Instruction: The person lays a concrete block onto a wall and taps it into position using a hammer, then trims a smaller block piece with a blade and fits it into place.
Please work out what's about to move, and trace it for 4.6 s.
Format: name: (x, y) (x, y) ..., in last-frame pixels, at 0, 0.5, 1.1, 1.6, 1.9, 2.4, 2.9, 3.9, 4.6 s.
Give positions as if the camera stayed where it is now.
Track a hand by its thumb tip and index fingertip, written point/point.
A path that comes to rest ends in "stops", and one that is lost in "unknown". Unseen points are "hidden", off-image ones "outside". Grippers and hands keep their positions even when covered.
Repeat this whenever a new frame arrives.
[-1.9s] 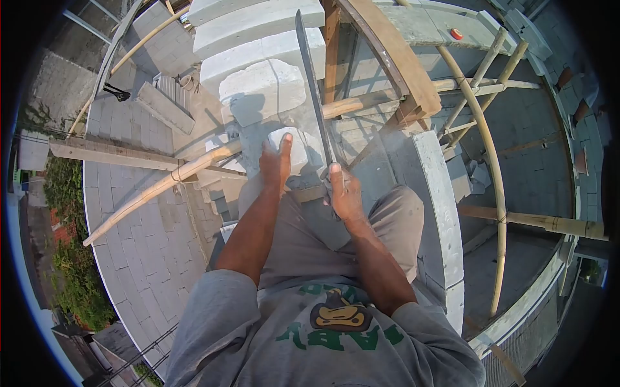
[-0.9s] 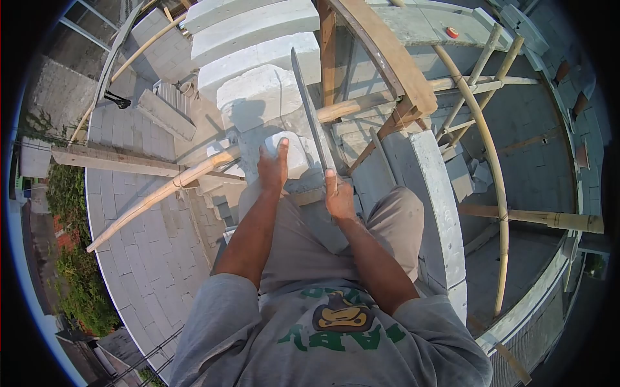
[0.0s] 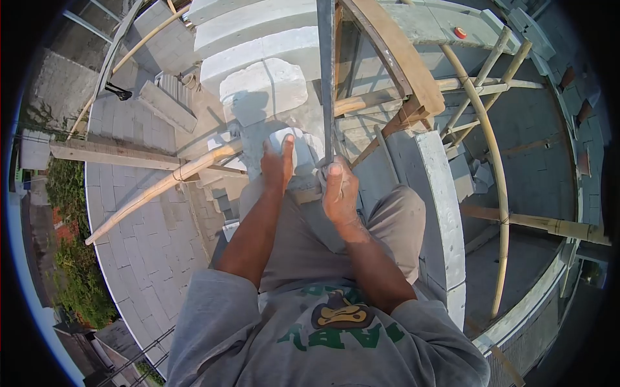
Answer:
long steel machete: (327, 87) (326, 100) (322, 88) (334, 83) (310, 142) (311, 152) (311, 152) (313, 134) (320, 151)
right hand: (331, 167)/(322, 173) (338, 162)/(324, 177) (329, 163)/(319, 170) (339, 152)/(324, 169) (325, 177)/(328, 192) (324, 186)/(332, 195) (322, 188)/(331, 195) (326, 183)/(328, 191) (331, 188)/(331, 209)

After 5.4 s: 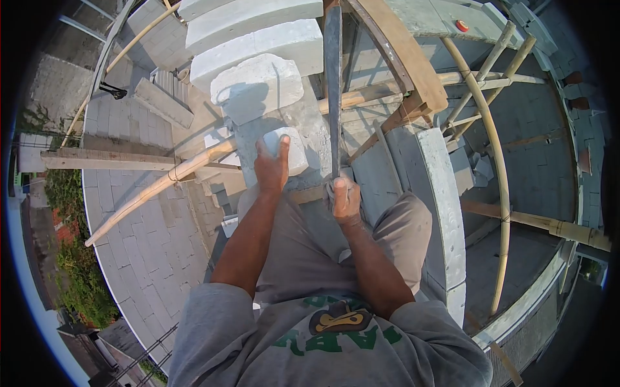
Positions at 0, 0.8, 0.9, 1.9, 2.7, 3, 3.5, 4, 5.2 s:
long steel machete: (334, 106) (316, 158) (320, 132) (323, 113) (315, 156) (332, 108) (316, 153) (313, 155) (318, 161)
right hand: (335, 177)/(327, 192) (329, 186)/(326, 206) (330, 179)/(322, 197) (334, 165)/(325, 184) (326, 185)/(326, 208) (338, 166)/(327, 186) (330, 182)/(335, 200) (326, 188)/(332, 204) (334, 189)/(343, 199)

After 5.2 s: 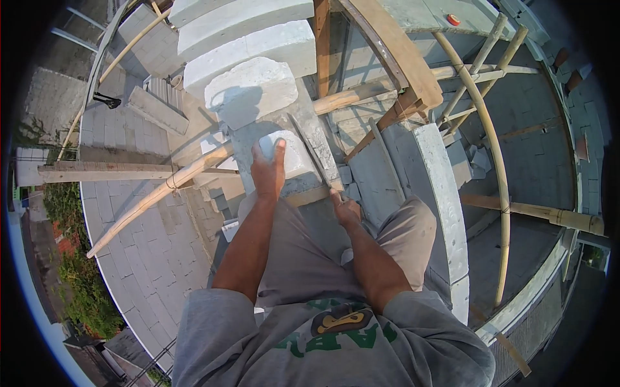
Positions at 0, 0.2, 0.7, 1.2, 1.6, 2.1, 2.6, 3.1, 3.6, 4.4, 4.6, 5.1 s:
long steel machete: (315, 162) (349, 161) (346, 146) (372, 157) (363, 158) (361, 160) (375, 111) (353, 96) (308, 177) (331, 157) (320, 159) (320, 150)
small white concrete block piece: (289, 155) (288, 155) (290, 157) (290, 161) (294, 153) (291, 140) (326, 167) (321, 178) (255, 164) (306, 136) (295, 146) (295, 144)
left hand: (283, 140)/(259, 138) (283, 142)/(260, 140) (286, 140)/(256, 132) (291, 169)/(291, 128) (304, 163)/(283, 129) (276, 129)/(262, 131) (298, 207)/(293, 174) (322, 202)/(314, 149) (255, 170)/(248, 147) (312, 160)/(286, 122) (311, 173)/(292, 137) (288, 130)/(286, 138)
right hand: (332, 189)/(342, 198) (353, 189)/(352, 205) (352, 186)/(338, 210) (375, 191)/(357, 214) (365, 195)/(347, 218) (350, 199)/(342, 213) (370, 152)/(345, 166) (347, 147)/(338, 157) (320, 223)/(325, 224) (337, 210)/(335, 207) (327, 209)/(327, 205) (325, 196)/(330, 207)

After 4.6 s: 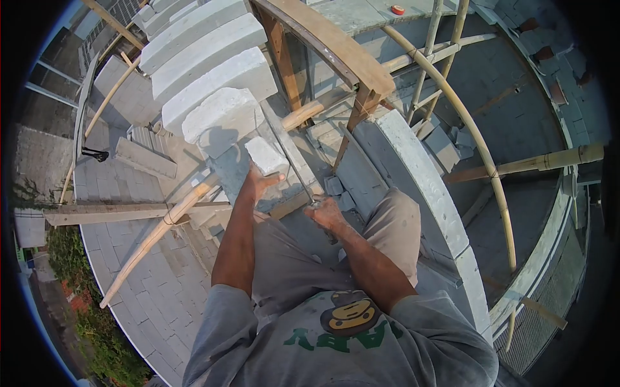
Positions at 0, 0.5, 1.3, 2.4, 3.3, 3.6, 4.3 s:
long steel machete: (294, 167) (286, 155) (264, 135) (249, 110) (269, 146) (273, 119) (277, 155)
left hand: (284, 178)/(264, 153) (258, 146)/(260, 155) (250, 145)/(250, 149) (252, 144)/(250, 146) stops
right hand: (310, 212)/(309, 208) (299, 195)/(308, 206) (289, 180)/(290, 192) (281, 170)/(283, 185) (292, 179)/(297, 193) (290, 174)/(291, 183) (297, 185)/(305, 193)

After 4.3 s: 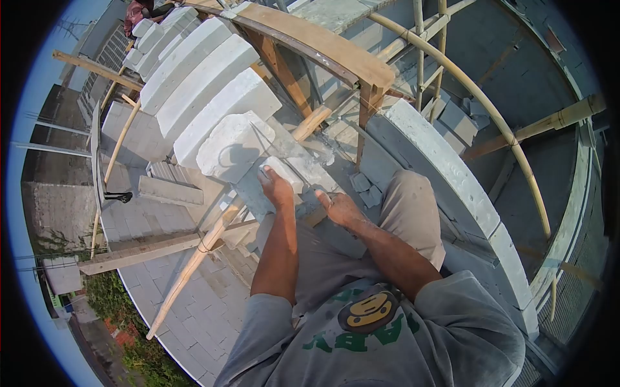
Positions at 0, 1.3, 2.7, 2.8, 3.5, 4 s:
long steel machete: (294, 170) (285, 138) (302, 174) (302, 174) (297, 165) (300, 170)
right hand: (319, 196)/(329, 202) (321, 188)/(317, 195) (326, 199)/(333, 221) (326, 199)/(334, 220) (326, 196)/(334, 210) (325, 196)/(335, 214)

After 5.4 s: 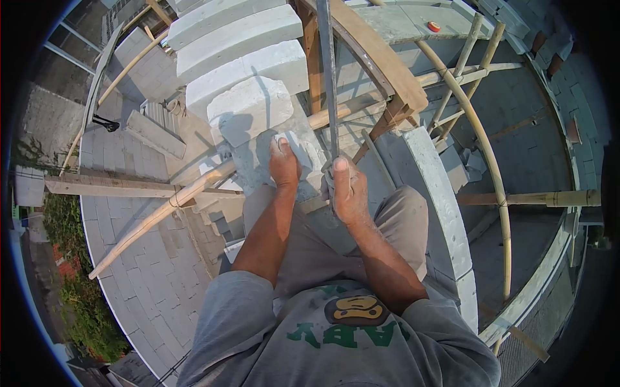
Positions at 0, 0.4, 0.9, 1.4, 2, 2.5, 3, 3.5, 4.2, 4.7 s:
long steel machete: (330, 92) (311, 141) (309, 158) (341, 96) (344, 92) (317, 105) (310, 133) (309, 144) (310, 160) (308, 163)
right hand: (338, 162)/(328, 178) (328, 178)/(328, 197) (324, 196)/(326, 221) (340, 167)/(328, 182) (340, 164)/(322, 178) (331, 166)/(323, 183) (327, 180)/(327, 191) (325, 180)/(325, 205) (321, 188)/(327, 203) (324, 194)/(326, 204)

